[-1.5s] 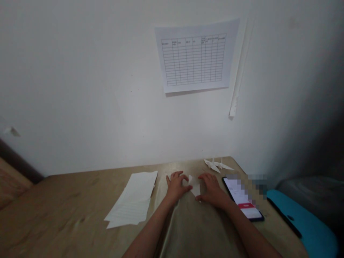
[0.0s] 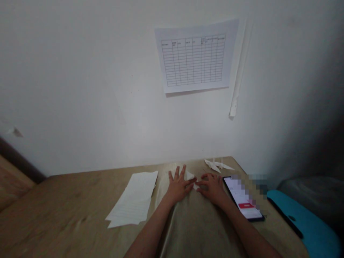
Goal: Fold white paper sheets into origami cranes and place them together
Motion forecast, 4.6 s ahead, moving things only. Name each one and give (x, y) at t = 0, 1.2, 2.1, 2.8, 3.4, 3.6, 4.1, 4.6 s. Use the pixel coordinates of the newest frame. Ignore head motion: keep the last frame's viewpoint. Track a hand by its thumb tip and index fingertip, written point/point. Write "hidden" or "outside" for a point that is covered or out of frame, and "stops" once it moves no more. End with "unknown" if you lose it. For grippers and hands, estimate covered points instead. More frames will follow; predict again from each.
left hand: (192, 186)/(195, 178) (193, 183)/(191, 173) (190, 175)/(188, 166) (195, 187)/(195, 177) unknown

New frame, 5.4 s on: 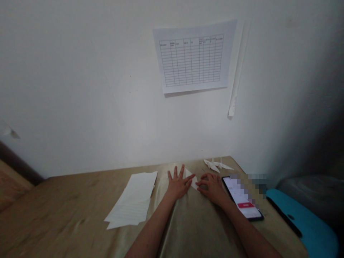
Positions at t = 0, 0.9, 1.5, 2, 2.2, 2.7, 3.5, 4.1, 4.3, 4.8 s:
left hand: (192, 181)/(194, 174) (184, 185)/(182, 183) (187, 190)/(185, 179) (188, 189)/(189, 189) (187, 188)/(188, 189) (188, 185)/(188, 187) stops

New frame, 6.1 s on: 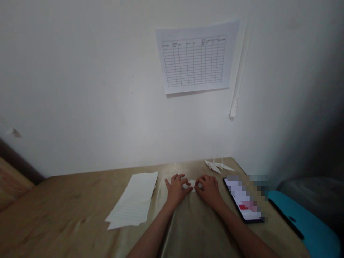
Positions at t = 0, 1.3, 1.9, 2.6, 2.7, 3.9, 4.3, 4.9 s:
left hand: (191, 188)/(190, 186) (185, 188)/(185, 180) (192, 193)/(192, 182) (192, 195)/(192, 188) stops
right hand: (196, 186)/(196, 186) (199, 188)/(199, 185) (206, 190)/(198, 185) (199, 191)/(195, 191) (199, 190)/(196, 192) (196, 187)/(196, 189) stops

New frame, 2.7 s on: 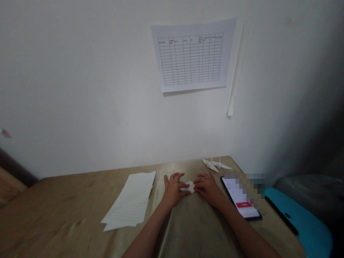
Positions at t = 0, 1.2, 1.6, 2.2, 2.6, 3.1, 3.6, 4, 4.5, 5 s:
right hand: (197, 190)/(193, 191) (194, 186)/(194, 188) (194, 186)/(194, 187) (194, 186)/(194, 188) (194, 187)/(194, 187) (197, 188)/(193, 185) stops

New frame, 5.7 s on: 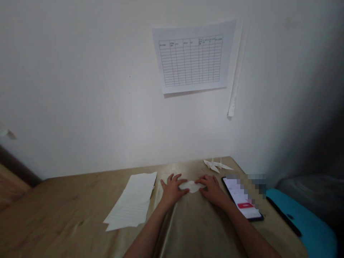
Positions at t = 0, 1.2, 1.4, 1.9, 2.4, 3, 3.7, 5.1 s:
left hand: (188, 191)/(187, 181) (188, 186)/(189, 182) (188, 185)/(190, 183) (189, 190)/(192, 188) (191, 191)/(192, 189) (190, 188)/(191, 188) (190, 186)/(190, 187) (192, 187)/(190, 184)
right hand: (202, 190)/(196, 183) (199, 182)/(197, 183) (200, 182)/(197, 183) (201, 188)/(197, 188) (199, 189)/(196, 189) (198, 185)/(197, 187) stops

